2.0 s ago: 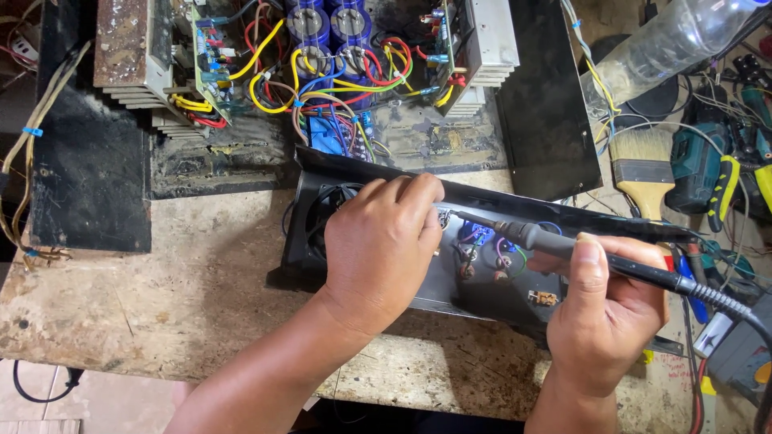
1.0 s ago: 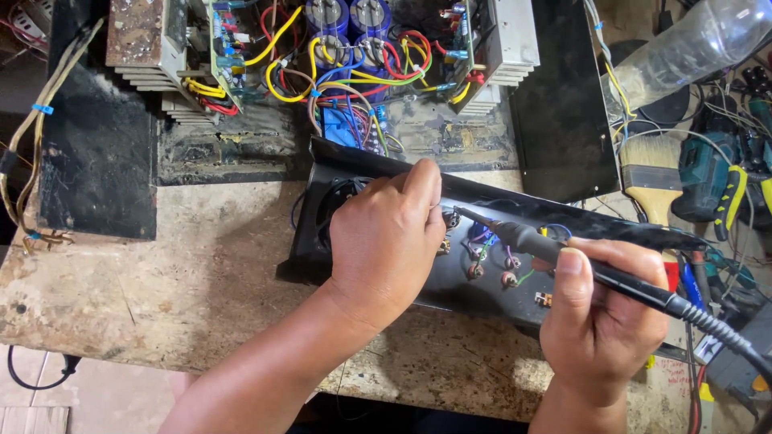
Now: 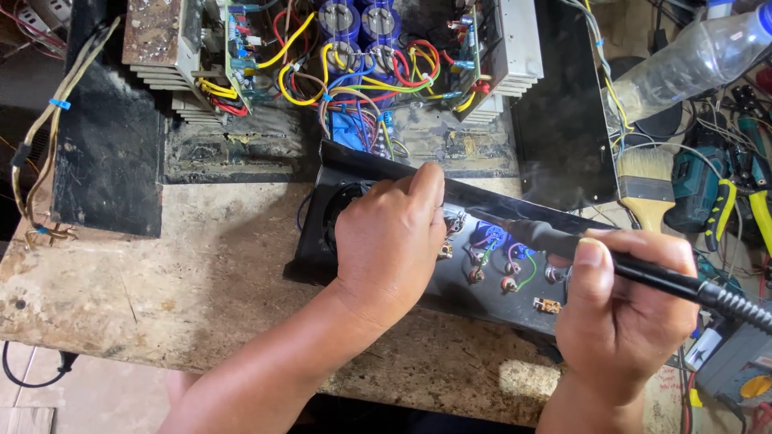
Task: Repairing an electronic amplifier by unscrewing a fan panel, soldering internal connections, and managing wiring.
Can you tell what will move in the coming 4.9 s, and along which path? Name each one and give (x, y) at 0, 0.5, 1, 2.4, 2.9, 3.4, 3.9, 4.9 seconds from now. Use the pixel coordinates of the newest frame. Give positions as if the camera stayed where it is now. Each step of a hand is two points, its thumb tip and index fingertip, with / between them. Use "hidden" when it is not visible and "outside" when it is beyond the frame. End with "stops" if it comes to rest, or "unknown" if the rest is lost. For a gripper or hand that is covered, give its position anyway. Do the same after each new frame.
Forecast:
black and grey soldering iron: (597, 256) (568, 251) (565, 248) (567, 245) (568, 245) (569, 245) (571, 248) (546, 238)
left hand: (424, 218)/(422, 202) (398, 200)/(395, 201) (405, 210)/(399, 201) (417, 203)/(411, 204) (415, 214)/(417, 211) (418, 223)/(421, 214) (404, 199)/(402, 202) (409, 199)/(393, 206)
right hand: (597, 243)/(599, 241) (575, 243)/(573, 243) (568, 239)/(566, 241) (568, 234)/(566, 237) (569, 235)/(566, 239) (567, 236)/(569, 237) (573, 240)/(571, 238) (535, 227)/(541, 222)

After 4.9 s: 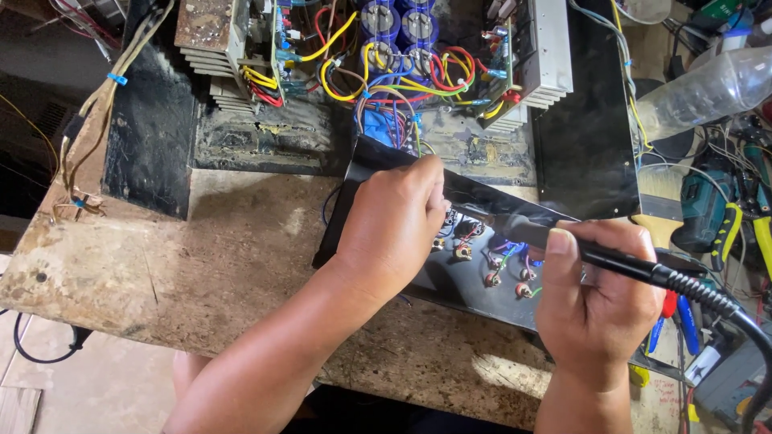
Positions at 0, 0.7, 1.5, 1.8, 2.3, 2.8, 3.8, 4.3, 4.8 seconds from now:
black and grey soldering iron: (577, 247) (578, 247) (584, 250) (578, 247) (579, 247) (573, 246) (578, 249) (578, 242) (578, 224)
left hand: (437, 201)/(425, 207) (433, 196)/(425, 203) (431, 191)/(421, 200) (431, 192)/(421, 200) (429, 195)/(424, 206) (425, 194)/(421, 208) (425, 185)/(422, 197) (416, 197)/(424, 197) (401, 203)/(426, 198)
right hand: (568, 236)/(571, 231) (568, 237)/(570, 231) (585, 241)/(584, 235) (569, 236)/(570, 231) (577, 238)/(576, 234) (569, 236)/(571, 233) (580, 239)/(579, 235) (568, 230)/(570, 228) (576, 212)/(588, 212)

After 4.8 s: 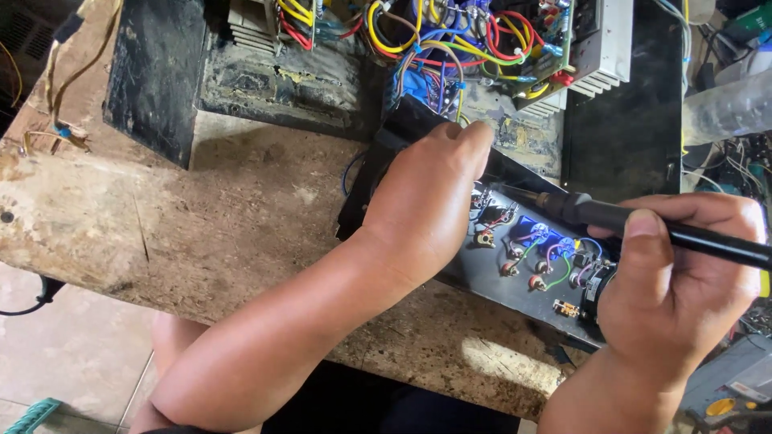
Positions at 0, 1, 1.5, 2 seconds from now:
black and grey soldering iron: (639, 224) outside outside outside
left hand: (436, 179)/(467, 177) (481, 192)/(483, 191) (445, 433)/outside unknown
right hand: (646, 212)/(648, 212) outside unknown

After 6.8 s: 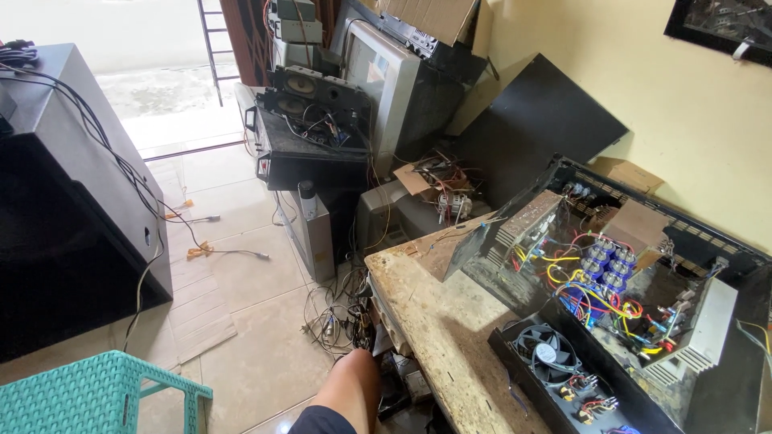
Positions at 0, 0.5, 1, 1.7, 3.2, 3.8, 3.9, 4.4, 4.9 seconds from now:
black amplifier panel with two fans: (618, 422) (618, 422) (618, 422) outside outside outside outside outside (607, 429)

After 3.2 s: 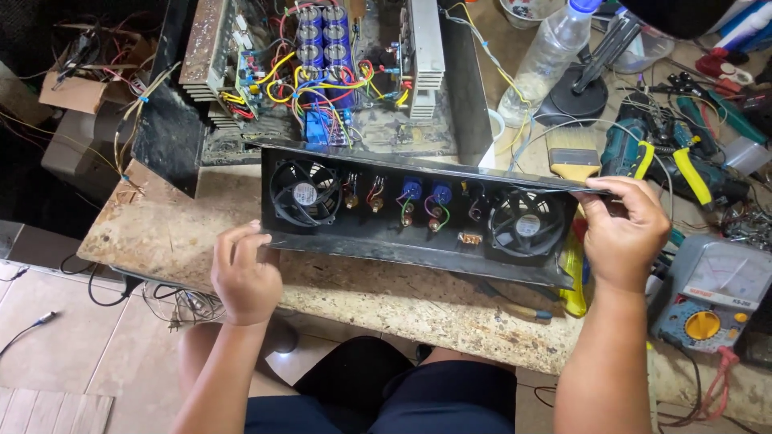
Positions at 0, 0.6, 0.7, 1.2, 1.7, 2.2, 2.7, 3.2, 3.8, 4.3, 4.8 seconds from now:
black amplifier panel with two fans: (416, 217) (412, 206) (409, 206) (403, 203) (397, 203) (400, 208) (408, 206) (398, 217) (318, 269) (301, 249) (329, 248)
left hand: (240, 258)/(264, 243) (247, 255)/(267, 237) (248, 254)/(267, 237) (257, 252)/(270, 240) (262, 250)/(273, 237) (260, 247)/(273, 234) (252, 247)/(270, 234) (220, 267)/(252, 260) (163, 340)/(174, 347) (162, 329)/(174, 314) (192, 315)/(200, 311)
right hand: (578, 187)/(590, 183) (574, 181)/(583, 168) (575, 181)/(584, 167) (445, 229)/(461, 220) (429, 226)/(442, 223) (434, 231)/(445, 230) (494, 300)/(497, 296) (540, 310)/(552, 302) (525, 253)/(542, 213) (464, 229)/(478, 209) (507, 235)/(504, 239)

